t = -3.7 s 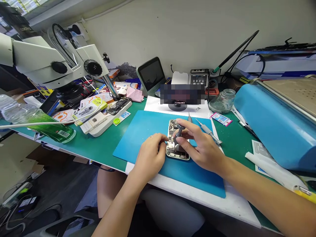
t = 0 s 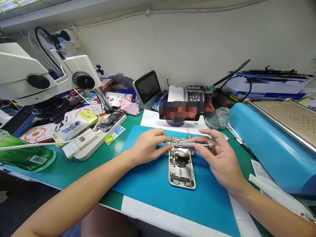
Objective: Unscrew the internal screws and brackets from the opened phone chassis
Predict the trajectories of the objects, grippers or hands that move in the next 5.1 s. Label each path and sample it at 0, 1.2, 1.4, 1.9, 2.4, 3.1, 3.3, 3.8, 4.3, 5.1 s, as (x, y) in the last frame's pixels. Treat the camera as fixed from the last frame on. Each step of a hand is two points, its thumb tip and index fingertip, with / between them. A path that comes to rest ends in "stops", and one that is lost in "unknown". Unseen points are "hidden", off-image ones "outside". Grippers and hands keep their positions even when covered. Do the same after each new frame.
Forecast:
gray precision screwdriver: (194, 145) (200, 144) (200, 143) (200, 143) (200, 144) (200, 145) (200, 145) (200, 145) (194, 150) (182, 162)
left hand: (172, 145)/(174, 142) (174, 145)/(175, 145) (175, 145)/(176, 145) (174, 145)/(175, 146) (173, 144)/(174, 147) (173, 146)/(176, 147) (173, 147)/(176, 148) (170, 145)/(174, 145) (178, 211)/(179, 184) (188, 198)/(176, 171)
right hand: (195, 141)/(198, 132) (197, 144)/(201, 135) (196, 143)/(200, 134) (197, 143)/(200, 135) (197, 143)/(201, 135) (196, 145)/(199, 133) (196, 146)/(202, 130) (197, 145)/(205, 129) (190, 154)/(200, 139) (185, 161)/(174, 146)

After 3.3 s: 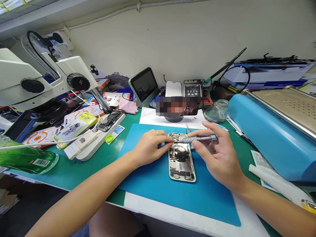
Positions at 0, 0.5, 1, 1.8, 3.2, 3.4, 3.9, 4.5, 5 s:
gray precision screwdriver: (198, 139) (198, 139) (192, 144) (180, 156) (178, 157) (177, 158) (179, 158) (178, 158) (185, 151)
left hand: (172, 142)/(175, 143) (169, 141)/(173, 140) (179, 204)/(179, 178) (189, 191)/(176, 166) (190, 193)/(176, 167) (189, 192)/(175, 167) (191, 193)/(176, 167) (189, 191)/(176, 167) (169, 178)/(170, 172)
right hand: (195, 140)/(200, 124) (195, 139)/(202, 122) (189, 149)/(197, 132) (184, 156)/(172, 141) (180, 158)/(169, 142) (180, 159)/(168, 143) (182, 160)/(171, 144) (182, 161)/(171, 146) (183, 156)/(185, 137)

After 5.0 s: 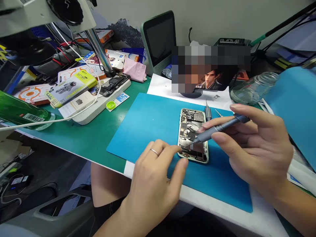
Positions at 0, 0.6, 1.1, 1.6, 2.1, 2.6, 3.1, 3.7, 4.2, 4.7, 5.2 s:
gray precision screwdriver: (218, 128) (222, 132) (218, 133) (217, 134) (217, 133) (217, 132) (215, 137) (212, 134) (207, 135) (206, 137) (206, 138)
left hand: (182, 157)/(184, 151) (184, 153)/(189, 155) (182, 153)/(190, 156) (182, 154)/(189, 156) (182, 154)/(189, 156) (180, 153)/(186, 150) (189, 165)/(188, 149) (191, 165)/(189, 145) stops
right hand: (209, 134)/(231, 106) (216, 132)/(233, 108) (213, 134)/(227, 111) (211, 135)/(224, 112) (211, 135)/(224, 112) (212, 134)/(224, 110) (207, 143)/(229, 117) (204, 140)/(216, 114) (202, 140)/(209, 116) (201, 144)/(205, 121) (200, 144)/(205, 122)

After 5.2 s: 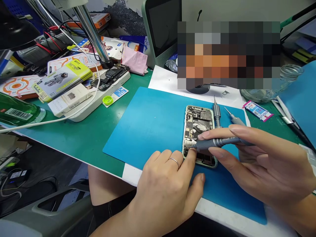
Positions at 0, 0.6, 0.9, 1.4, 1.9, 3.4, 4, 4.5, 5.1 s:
gray precision screwdriver: (221, 142) (219, 143) (219, 143) (219, 143) (217, 148) (209, 142) (211, 142) stops
right hand: (210, 148)/(226, 124) (211, 148)/(229, 125) (212, 147)/(231, 124) (210, 148)/(232, 124) (208, 151)/(198, 140) (207, 151)/(219, 128) (204, 148)/(221, 126) (204, 148)/(226, 125) (204, 148)/(224, 123)

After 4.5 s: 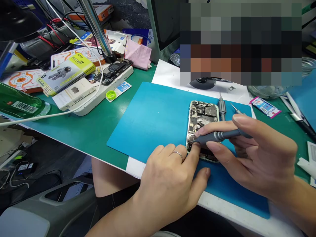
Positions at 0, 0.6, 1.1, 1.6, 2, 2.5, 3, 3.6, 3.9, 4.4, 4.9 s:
gray precision screwdriver: (219, 136) (219, 136) (213, 138) (213, 136) (215, 135) (212, 137) (211, 136) (212, 133) (212, 134) (223, 130) (223, 138)
left hand: (205, 166)/(200, 145) (205, 166)/(199, 144) (205, 165)/(199, 146) (204, 165)/(199, 146) (204, 165)/(199, 144) (204, 165)/(199, 145) (205, 165)/(199, 146) (205, 165)/(199, 145) (205, 166)/(198, 144) (204, 167)/(200, 149) (204, 174)/(199, 155)
right hand: (209, 143)/(237, 116) (209, 143)/(235, 115) (214, 144)/(230, 121) (215, 143)/(226, 119) (208, 144)/(226, 119) (207, 147)/(222, 121) (212, 146)/(221, 121) (208, 142)/(220, 118) (208, 142)/(218, 115) (207, 140)/(246, 96) (212, 145)/(232, 117)

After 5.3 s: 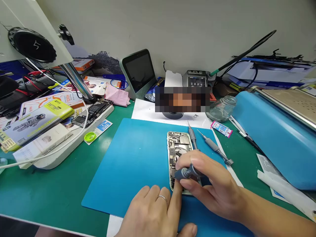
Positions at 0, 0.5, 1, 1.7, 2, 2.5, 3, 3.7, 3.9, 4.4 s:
gray precision screwdriver: (187, 172) (184, 167) (186, 167) (187, 166) (186, 165) (188, 165) (194, 162) (196, 155) (196, 156) (193, 154)
left hand: (193, 218)/(178, 191) (189, 208)/(177, 186) (189, 207)/(178, 185) (187, 206)/(178, 182) (187, 207)/(178, 181) (186, 207)/(178, 180) (185, 207)/(179, 179) (183, 203)/(175, 175) (183, 204)/(173, 176) (184, 204)/(177, 177)
right hand: (187, 179)/(190, 157) (190, 177)/(189, 153) (188, 176)/(190, 151) (187, 173)/(187, 149) (186, 174)/(187, 149) (189, 174)/(188, 148) (191, 171)/(192, 144) (191, 163)/(196, 137) (192, 164)/(198, 138) (191, 162)/(196, 136)

